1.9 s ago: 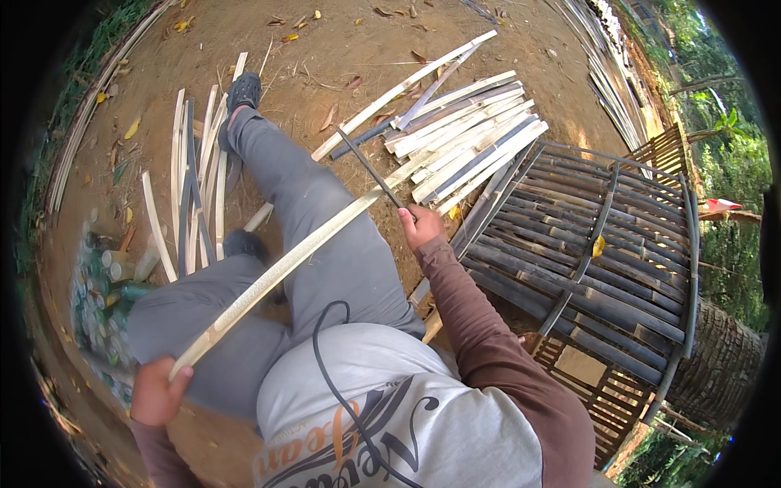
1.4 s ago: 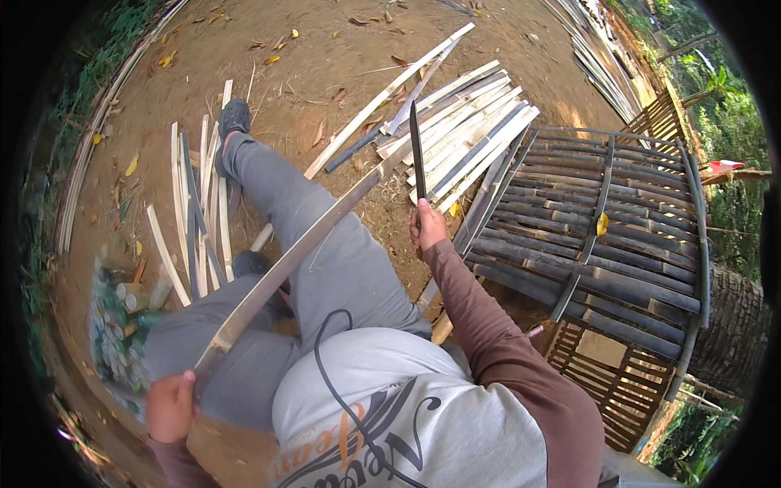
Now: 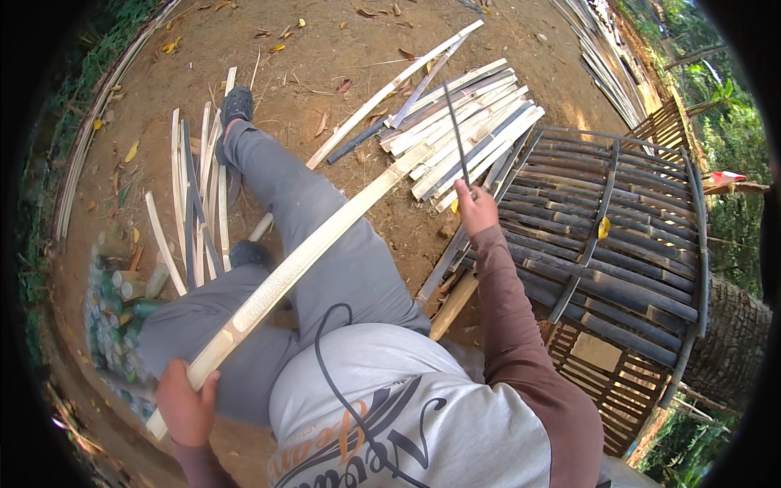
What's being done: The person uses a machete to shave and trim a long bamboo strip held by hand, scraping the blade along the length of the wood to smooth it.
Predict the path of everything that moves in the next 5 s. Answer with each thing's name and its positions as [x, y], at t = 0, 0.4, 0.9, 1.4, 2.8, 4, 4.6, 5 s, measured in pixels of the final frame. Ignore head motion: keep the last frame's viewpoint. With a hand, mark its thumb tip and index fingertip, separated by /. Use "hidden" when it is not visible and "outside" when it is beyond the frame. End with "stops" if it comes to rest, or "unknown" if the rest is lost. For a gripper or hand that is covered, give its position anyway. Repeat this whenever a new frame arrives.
long bamboo strip: [305, 255] [308, 254] [307, 253] [317, 238] [328, 226] [321, 235] [313, 133] [355, 41]
machete: [459, 140] [390, 176] [386, 173] [372, 165] [415, 156] [429, 190] [460, 81] [495, 24]
left hand: [211, 376]/[188, 374] [219, 376]/[186, 370] [216, 375]/[187, 372] [215, 372]/[185, 367] [206, 371]/[182, 364] [213, 372]/[183, 369] [203, 277]/[164, 283] [178, 237]/[145, 239]
right hand: [453, 184]/[458, 199] [402, 209]/[417, 221] [398, 196]/[415, 211] [403, 189]/[418, 205] [427, 206]/[435, 204] [438, 223]/[447, 226] [425, 92]/[409, 97] [429, 16]/[427, 35]

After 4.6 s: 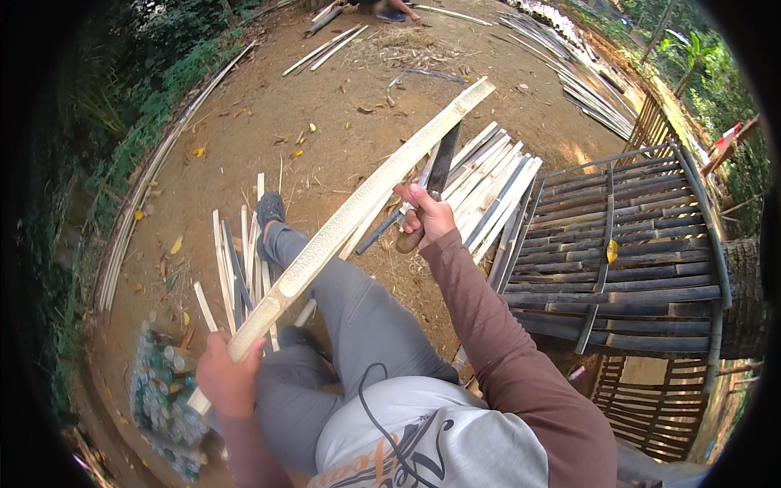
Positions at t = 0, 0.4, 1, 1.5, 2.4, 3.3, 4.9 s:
long bamboo strip: [337, 232] [353, 161] outside [337, 214] [335, 291] [361, 297] [364, 308]
machete: [442, 168] [448, 118] outside [271, 158] [290, 257] [358, 319] [403, 253]
left hand: [261, 342]/[227, 345] [240, 311]/[212, 311] [176, 257]/[151, 205] [139, 287]/[101, 249] [266, 352]/[243, 336] [303, 393]/[279, 394] [299, 407]/[277, 408]
right hand: [416, 185]/[407, 190] [399, 129]/[401, 143] [345, 1]/outside [338, 207]/[338, 192] [361, 274]/[362, 260] [392, 335]/[415, 335] [426, 286]/[436, 284]

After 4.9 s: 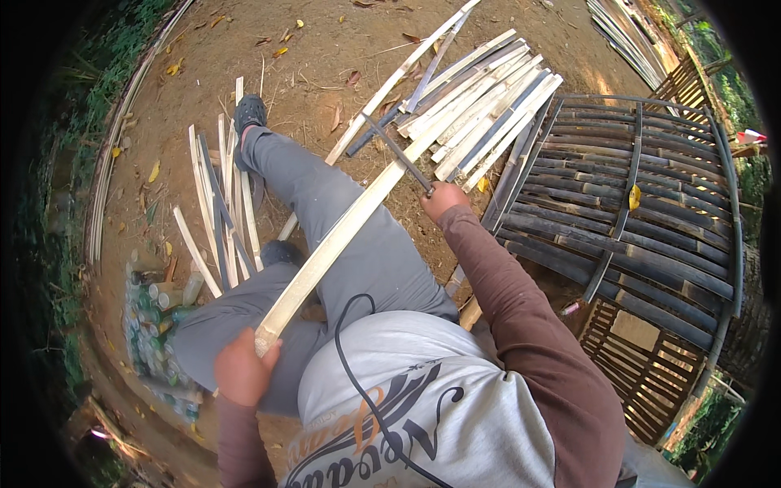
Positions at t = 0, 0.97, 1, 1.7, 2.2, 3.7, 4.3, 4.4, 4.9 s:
long bamboo strip: [350, 223] [350, 227] [349, 228] [350, 229] [346, 228] [339, 221] [334, 227] [337, 226] [329, 228]
machete: [400, 155] [429, 141] [425, 149] [415, 160] [403, 156] [394, 152] [393, 152] [434, 135] [415, 131]
left hand: [278, 346]/[255, 349] [277, 350]/[254, 353] [277, 351]/[254, 353] [275, 352]/[254, 353] [271, 345]/[249, 346] [266, 347]/[248, 347] [257, 352]/[243, 351] [259, 350]/[244, 348] [255, 356]/[243, 353]
right hand: [425, 195]/[436, 193] [447, 185]/[455, 183] [446, 187]/[453, 183] [448, 189]/[457, 184] [430, 191]/[435, 186] [421, 187]/[426, 184] [425, 177]/[431, 172] [434, 173]/[441, 169] [426, 163]/[432, 162]

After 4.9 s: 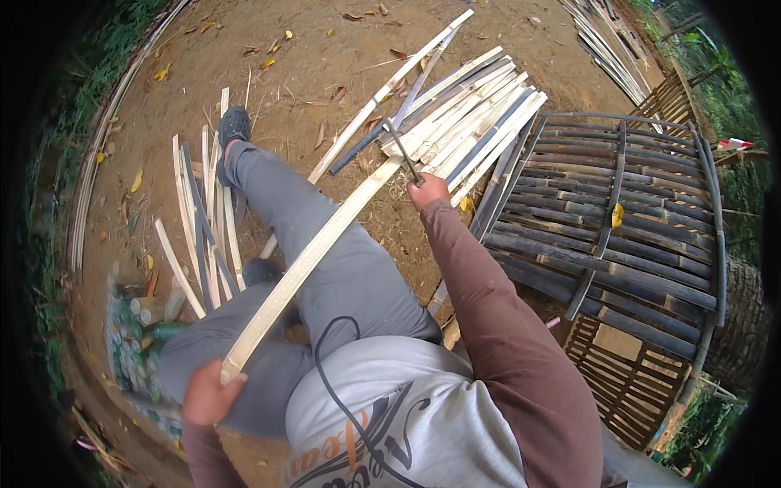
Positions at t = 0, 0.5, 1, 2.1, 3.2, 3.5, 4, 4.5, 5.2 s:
long bamboo strip: [316, 250] [323, 252] [313, 257] [314, 258] [333, 245] [333, 246] [322, 270] [333, 238] [356, 239]
machete: [403, 151] [430, 140] [403, 144] [449, 141] [372, 198] [379, 191] [471, 149] [423, 129] [433, 132]
left hand: [243, 378]/[230, 374] [237, 385]/[228, 376] [234, 404]/[224, 394] [240, 388]/[214, 389] [267, 365]/[243, 366] [267, 364]/[243, 365] [284, 354]/[254, 351] [309, 318]/[276, 315] [284, 363]/[290, 338]
right hand: [413, 183]/[419, 182] [428, 182]/[434, 180] [424, 180]/[431, 180] [443, 193]/[444, 200] [410, 226]/[416, 220] [418, 217]/[427, 211] [452, 169]/[456, 181] [396, 165]/[402, 172] [406, 165]/[412, 172]

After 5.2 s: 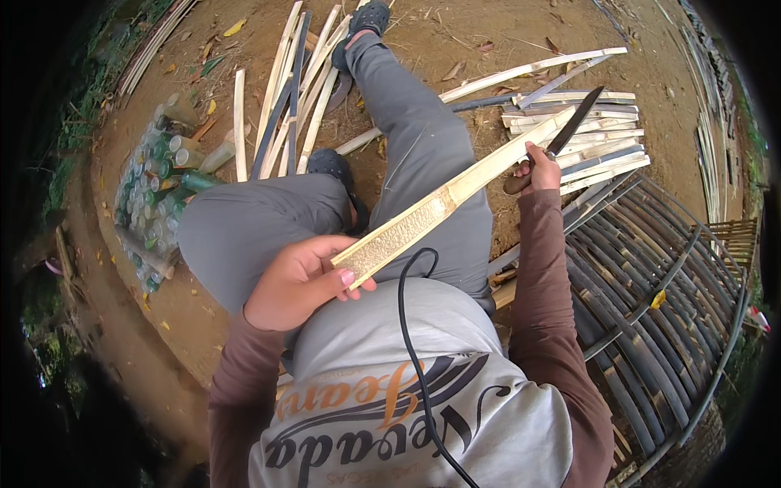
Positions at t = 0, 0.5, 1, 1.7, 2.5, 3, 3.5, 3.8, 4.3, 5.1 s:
long bamboo strip: [470, 182] [543, 179] [632, 177] [617, 177] [628, 180] [618, 156] [608, 142] [605, 139] [524, 159] [560, 180]
machete: [567, 129] [575, 164] [660, 143] [592, 125] [574, 114] [557, 98] [550, 113] [536, 107] [577, 168] [509, 139]
left hand: [352, 272]/[367, 248] [496, 205]/[516, 182] [611, 177]/[615, 158] [579, 185]/[589, 166] [579, 168]/[583, 142] [555, 128]/[555, 105] [535, 116]/[534, 94] [530, 109]/[529, 89] [402, 195]/[415, 159] [475, 207]/[478, 193]
right hand: [529, 141]/[531, 151] [560, 209]/[546, 210] [609, 237]/[659, 184] [560, 224]/[606, 183] [542, 212]/[580, 164] [534, 186]/[564, 145] [526, 157]/[545, 136] [526, 154]/[540, 129] [576, 185]/[574, 170] [496, 230]/[530, 192]

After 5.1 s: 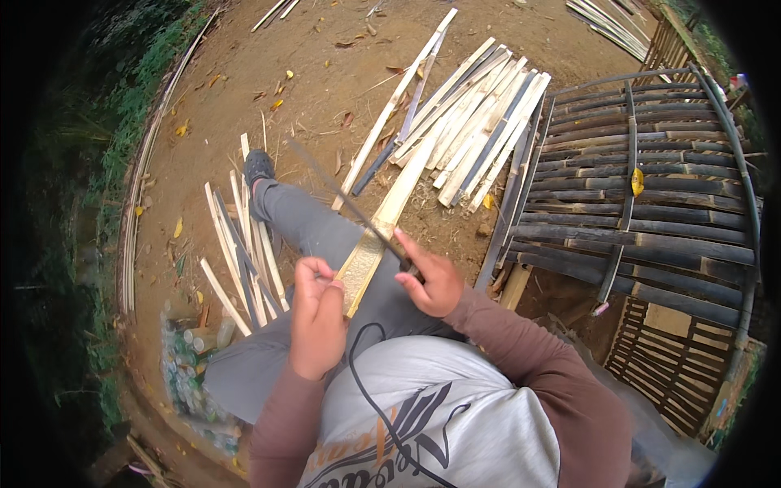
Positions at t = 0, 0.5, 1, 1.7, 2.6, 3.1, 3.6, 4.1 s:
long bamboo strip: [390, 210] [397, 197] [368, 204] [356, 210] [347, 207] [297, 201] [282, 232] [300, 212]
machete: [354, 207] [385, 244] [388, 167] [401, 156] [395, 175] [415, 140] [386, 143] [313, 191]
left hand: [335, 284]/[331, 274] [336, 283]/[335, 274] [311, 280]/[307, 273] [300, 285]/[296, 277] [255, 326]/[264, 308] [197, 252]/[187, 237] [141, 220]/[136, 204] [134, 187]/[135, 161]
right hand: [399, 274]/[401, 227] [417, 287]/[424, 300] [409, 201]/[422, 217] [415, 196]/[426, 214] [414, 213]/[426, 238] [428, 185]/[432, 216] [418, 204]/[419, 184] [412, 273]/[378, 201]

